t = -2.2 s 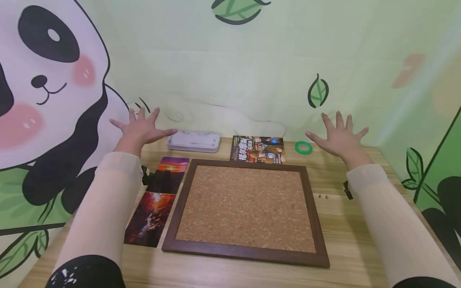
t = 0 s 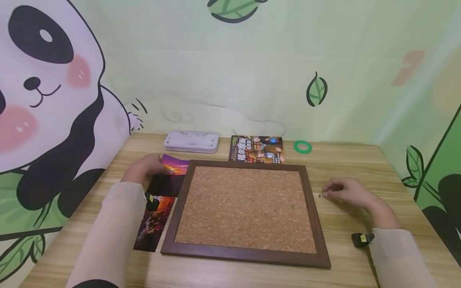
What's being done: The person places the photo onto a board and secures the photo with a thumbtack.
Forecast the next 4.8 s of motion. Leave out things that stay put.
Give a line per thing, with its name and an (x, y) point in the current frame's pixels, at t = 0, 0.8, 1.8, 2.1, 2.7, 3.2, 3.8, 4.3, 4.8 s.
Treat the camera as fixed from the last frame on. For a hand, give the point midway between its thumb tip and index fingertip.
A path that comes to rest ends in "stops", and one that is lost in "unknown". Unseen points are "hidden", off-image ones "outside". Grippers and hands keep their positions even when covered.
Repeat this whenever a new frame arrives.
purple sunset photo: (169, 176) (166, 167) (165, 165) (164, 159) (179, 153) (202, 160) (213, 182) (214, 195) (214, 196)
small metal thumbtack: (325, 194) (326, 195) (326, 192) (326, 191) (325, 188) (303, 169) (264, 165) (240, 166) (222, 171)
left hand: (173, 168) (165, 152) (163, 148) (161, 140) (174, 133) (194, 138) (205, 159) (207, 172) (208, 175)
right hand: (313, 189) (315, 192) (316, 189) (316, 188) (316, 185) (295, 169) (259, 164) (237, 165) (221, 171)

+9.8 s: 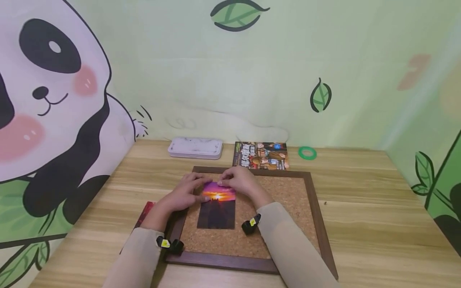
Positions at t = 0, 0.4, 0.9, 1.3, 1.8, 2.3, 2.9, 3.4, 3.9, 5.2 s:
right hand: (218, 179) (218, 180) (218, 179) (219, 181) (221, 176) (227, 172) (227, 173) (226, 173) (225, 171) (245, 167)

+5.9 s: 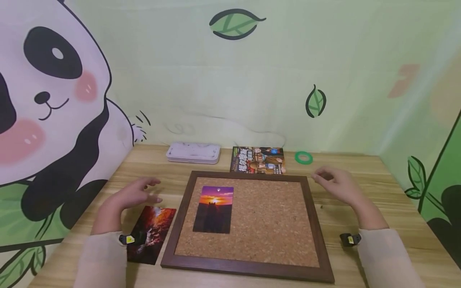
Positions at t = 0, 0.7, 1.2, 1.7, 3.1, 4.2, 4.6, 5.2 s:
red autumn forest photo: (151, 234) (152, 235) (152, 231) (152, 228) (152, 224) (150, 215) (158, 187) (209, 175)
small metal thumbtack: (321, 206) (321, 206) (321, 206) (322, 207) (317, 205) (318, 189) (318, 185) (310, 178)
left hand: (165, 187) (164, 203) (163, 203) (162, 203) (161, 201) (156, 189) (157, 163) (207, 153)
right hand: (304, 174) (315, 199) (314, 201) (314, 201) (311, 199) (311, 185) (311, 180) (305, 173)

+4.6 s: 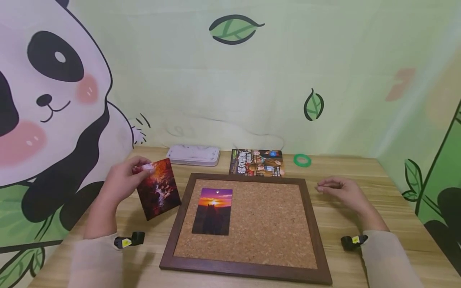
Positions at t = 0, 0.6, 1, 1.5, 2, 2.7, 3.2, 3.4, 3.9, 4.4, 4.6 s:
red autumn forest photo: (157, 189) (208, 177) (230, 193) (234, 194) (236, 198) (247, 202) (256, 210) stops
small metal thumbtack: (316, 187) (308, 180) (298, 183) (289, 161) (284, 159) (279, 155) (277, 160) (277, 167) (269, 171) stops
left hand: (157, 164) (207, 155) (229, 168) (233, 168) (235, 173) (243, 175) (247, 185) stops
right hand: (309, 182) (303, 175) (292, 182) (285, 161) (278, 160) (274, 155) (272, 161) (271, 165) (264, 170) stops

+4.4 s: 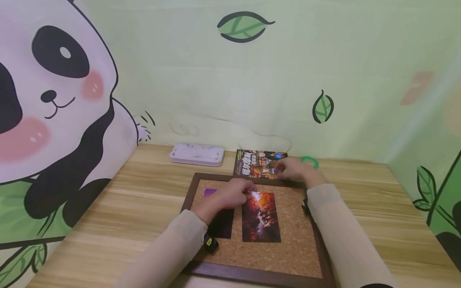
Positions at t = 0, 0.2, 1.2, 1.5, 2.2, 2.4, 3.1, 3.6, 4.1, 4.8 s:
small metal thumbtack: (275, 172) (273, 172) (262, 188) (263, 192) stops
right hand: (270, 173) (269, 173) (258, 184) (258, 190) (257, 192) (256, 192) (255, 193) (256, 191) stops

